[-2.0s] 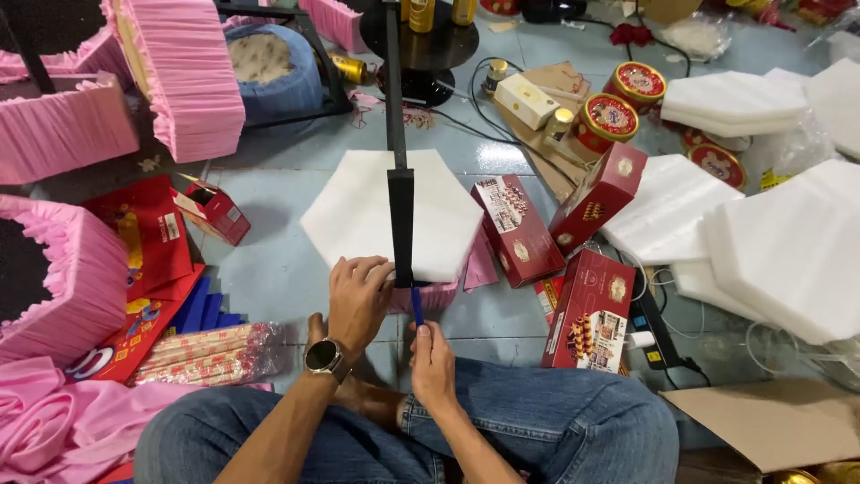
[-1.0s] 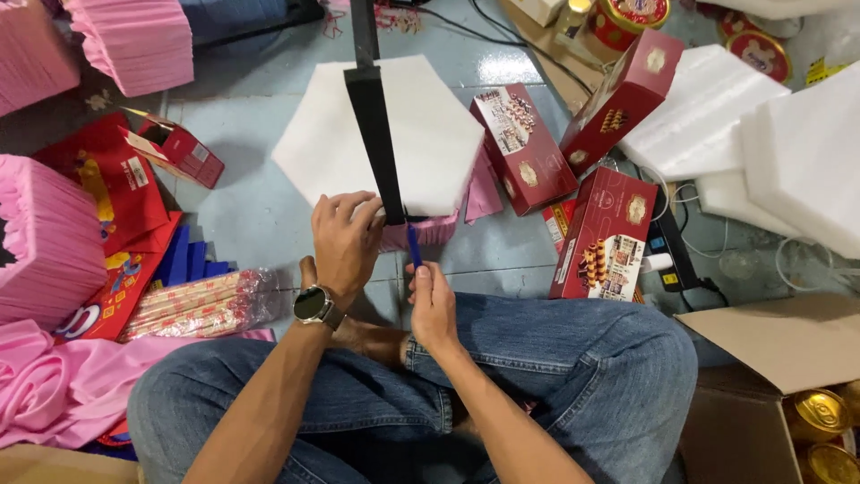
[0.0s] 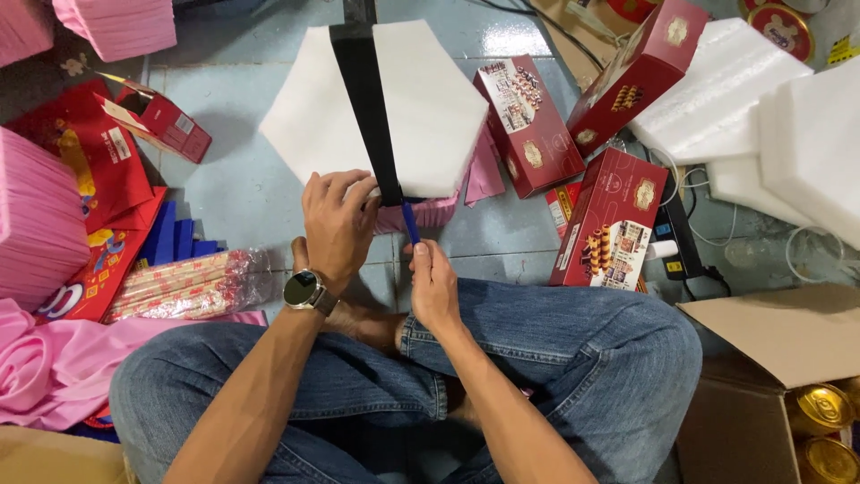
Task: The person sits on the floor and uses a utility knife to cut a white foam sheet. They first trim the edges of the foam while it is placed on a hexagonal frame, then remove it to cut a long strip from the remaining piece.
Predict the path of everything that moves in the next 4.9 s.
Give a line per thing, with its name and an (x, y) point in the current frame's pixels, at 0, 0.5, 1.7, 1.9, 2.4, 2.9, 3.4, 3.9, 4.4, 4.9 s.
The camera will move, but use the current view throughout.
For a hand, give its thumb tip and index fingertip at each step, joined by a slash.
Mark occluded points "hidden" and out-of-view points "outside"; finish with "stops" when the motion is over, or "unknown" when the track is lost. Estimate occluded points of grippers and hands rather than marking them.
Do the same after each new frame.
blue utility knife: (410, 225) (410, 223) (412, 225) (411, 222) (415, 233) (423, 248) (414, 253) (420, 251) stops
white hexagonal foam sheet: (374, 113) (372, 114) (370, 114) (370, 117) (372, 116) (371, 120) (370, 134) stops
pink hexagonal basket frame with black handle: (378, 134) (378, 134) (378, 134) (378, 134) (378, 134) (370, 141) (362, 158) (370, 156) stops
left hand: (384, 196)/(379, 181) (373, 200)/(376, 181) (377, 196)/(379, 179) (368, 195)/(365, 175) (362, 197)/(366, 178) (376, 208)/(376, 178) (399, 221)/(391, 204) stops
right hand: (422, 246)/(406, 255) (422, 243)/(407, 250) (425, 245)/(411, 255) (424, 241)/(411, 253) (428, 253)/(415, 267) (438, 271)/(421, 287) (423, 278)/(408, 285) (430, 276)/(418, 289) (430, 267)/(418, 278) (427, 269)/(417, 285)

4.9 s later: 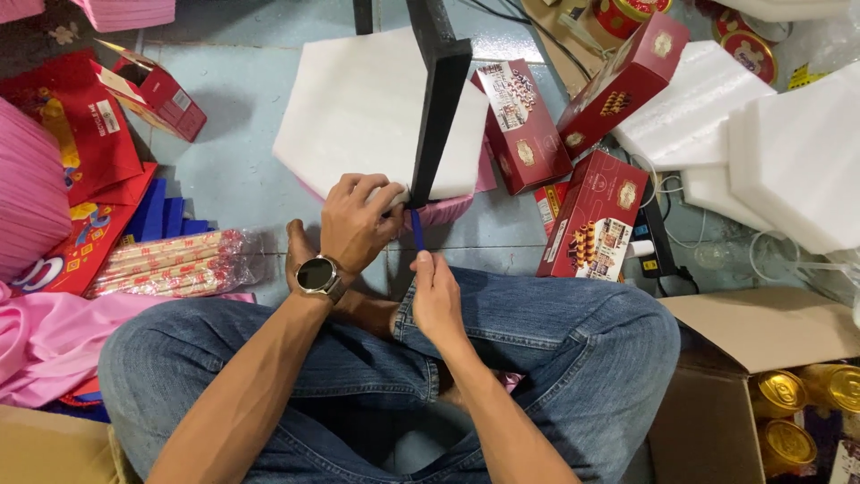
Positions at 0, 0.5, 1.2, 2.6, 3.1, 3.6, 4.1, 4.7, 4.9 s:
blue utility knife: (418, 233) (416, 230) (479, 264) (491, 151) (483, 147) (444, 199) (518, 132) (452, 189) (400, 237)
white hexagonal foam sheet: (380, 120) (381, 119) (376, 128) (387, 121) (387, 121) (390, 129) (386, 136) (339, 117) (319, 128)
pink hexagonal basket frame with black handle: (384, 138) (385, 138) (381, 147) (392, 139) (394, 139) (391, 145) (386, 150) (343, 135) (326, 147)
left hand: (397, 200)/(401, 187) (396, 200)/(400, 191) (303, 176)/(296, 173) (358, 198)/(301, 158) (369, 196)/(304, 157) (315, 171)/(286, 104) (296, 118)/(271, 76) (262, 126)/(224, 91) (272, 117)/(236, 95)
right hand: (425, 253)/(413, 269) (428, 250)/(412, 267) (490, 286)/(470, 309) (457, 181)/(477, 179) (438, 183)/(476, 177) (392, 228)/(430, 225) (471, 152)/(490, 138) (410, 212)/(436, 199) (372, 260)/(392, 254)

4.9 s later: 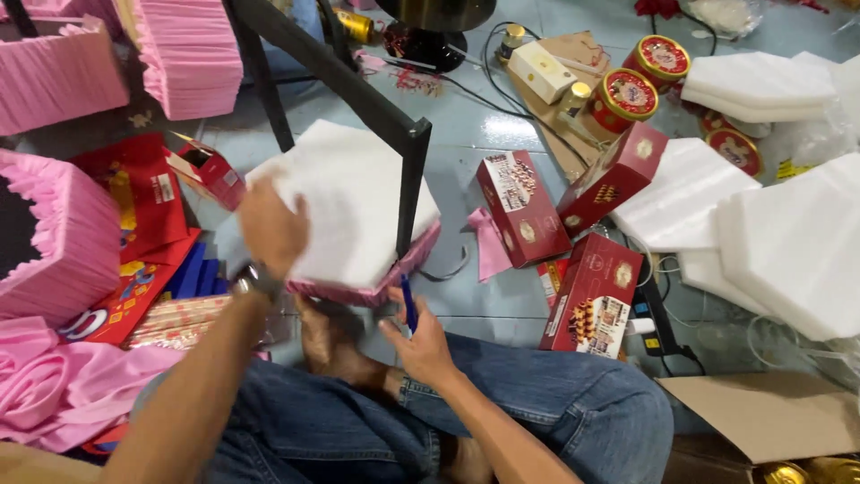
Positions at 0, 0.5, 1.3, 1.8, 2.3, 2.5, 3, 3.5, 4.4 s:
blue utility knife: (408, 304) (423, 287) (373, 292) (369, 285) (365, 284) (366, 280) (368, 284) (365, 288) (361, 282)
white hexagonal foam sheet: (343, 204) (327, 211) (309, 201) (308, 199) (312, 198) (312, 197) (311, 204) stops
pink hexagonal basket frame with black handle: (347, 221) (332, 228) (313, 219) (312, 216) (316, 216) (316, 216) stops
left hand: (302, 193)/(274, 175) (384, 272)/(374, 246) (347, 271)/(342, 253) stops
right hand: (381, 325)/(400, 319) (428, 304)/(417, 326) (380, 310)/(374, 324) (373, 299)/(375, 319) (360, 300)/(375, 298) (361, 294)/(379, 289) (364, 300)/(382, 298) (360, 302)/(378, 296) (368, 295)/(361, 304)

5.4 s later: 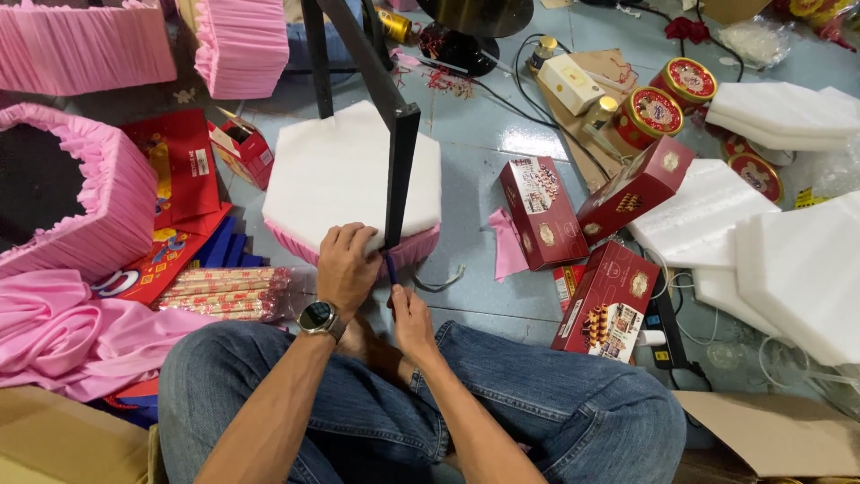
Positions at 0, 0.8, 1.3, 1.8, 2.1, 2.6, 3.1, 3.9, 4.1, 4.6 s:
blue utility knife: (391, 270) (424, 265) (454, 268) (425, 279) (429, 277) (428, 272) (427, 272) (426, 272) (427, 277) (426, 282)
white hexagonal foam sheet: (352, 180) (354, 181) (370, 184) (412, 189) stops
pink hexagonal basket frame with black handle: (355, 198) (356, 199) (371, 201) (413, 205) stops
left hand: (375, 251)/(375, 232) (381, 249)/(384, 230) (416, 239)/(402, 236) (418, 252)/(414, 241) stops
right hand: (401, 284)/(390, 311) (431, 283)/(420, 305) (454, 286)/(438, 303) (431, 295)/(418, 314) (433, 293)/(421, 312) (434, 287)/(423, 308) (433, 287)/(421, 308) (435, 286)/(421, 309) (436, 293)/(422, 316) (438, 298)/(423, 323)

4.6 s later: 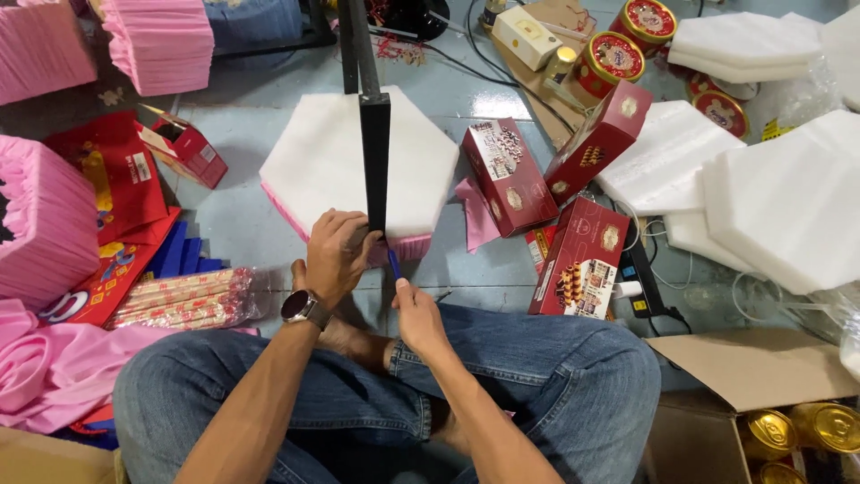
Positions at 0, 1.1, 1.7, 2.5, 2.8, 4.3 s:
blue utility knife: (394, 265) (471, 218) hidden hidden hidden (486, 251)
white hexagonal foam sheet: (359, 167) (381, 172) (402, 197) (400, 196) (400, 197) (391, 199)
pink hexagonal basket frame with black handle: (363, 184) (382, 184) (403, 205) (400, 205) (399, 206) (390, 210)
left hand: (377, 231)/(370, 223) (371, 259)/(368, 240) (359, 255)/(370, 249) (365, 262)/(351, 212) (345, 272)/(325, 203) (290, 177)/(274, 149)
right hand: (408, 280)/(396, 308) (472, 246)/(487, 235) (428, 253)/(426, 231) (419, 286)/(423, 236) (428, 294)/(463, 219) (474, 219)/(480, 198)

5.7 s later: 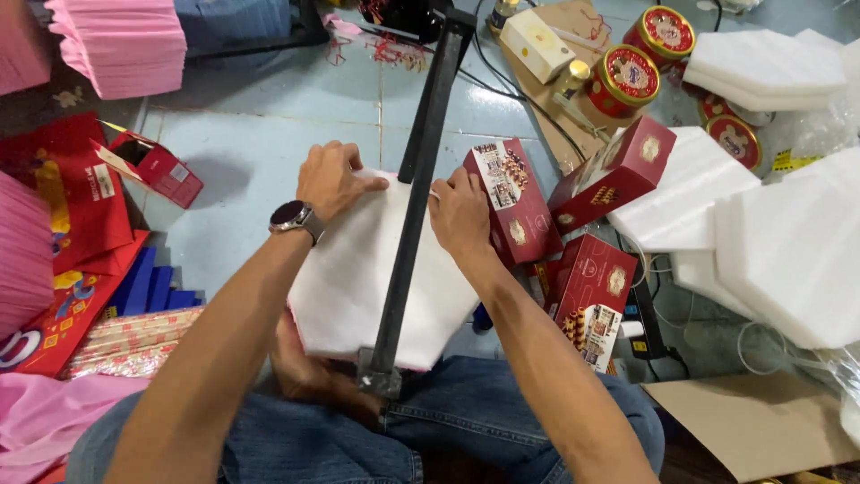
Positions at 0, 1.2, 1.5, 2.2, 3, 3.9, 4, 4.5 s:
white hexagonal foam sheet: (384, 269) (388, 263) (387, 268) (392, 259) (388, 246) (390, 260) (389, 265) (379, 248)
pink hexagonal basket frame with black handle: (387, 273) (392, 265) (390, 271) (395, 263) (391, 251) (391, 265) (390, 270) (382, 255)
left hand: (384, 179)/(359, 176) (358, 167)/(359, 166) (357, 168)/(353, 170) (344, 179)/(334, 192) (308, 191)/(306, 200) (293, 216)/(296, 221) (293, 220)/(294, 222) (280, 220)/(287, 218)
right hand: (432, 199)/(434, 190) (444, 186)/(445, 191) (436, 184)/(447, 206) (451, 201)/(464, 212) (466, 208)/(469, 217) (456, 218)/(478, 227) (453, 221)/(475, 238) (470, 230)/(472, 236)

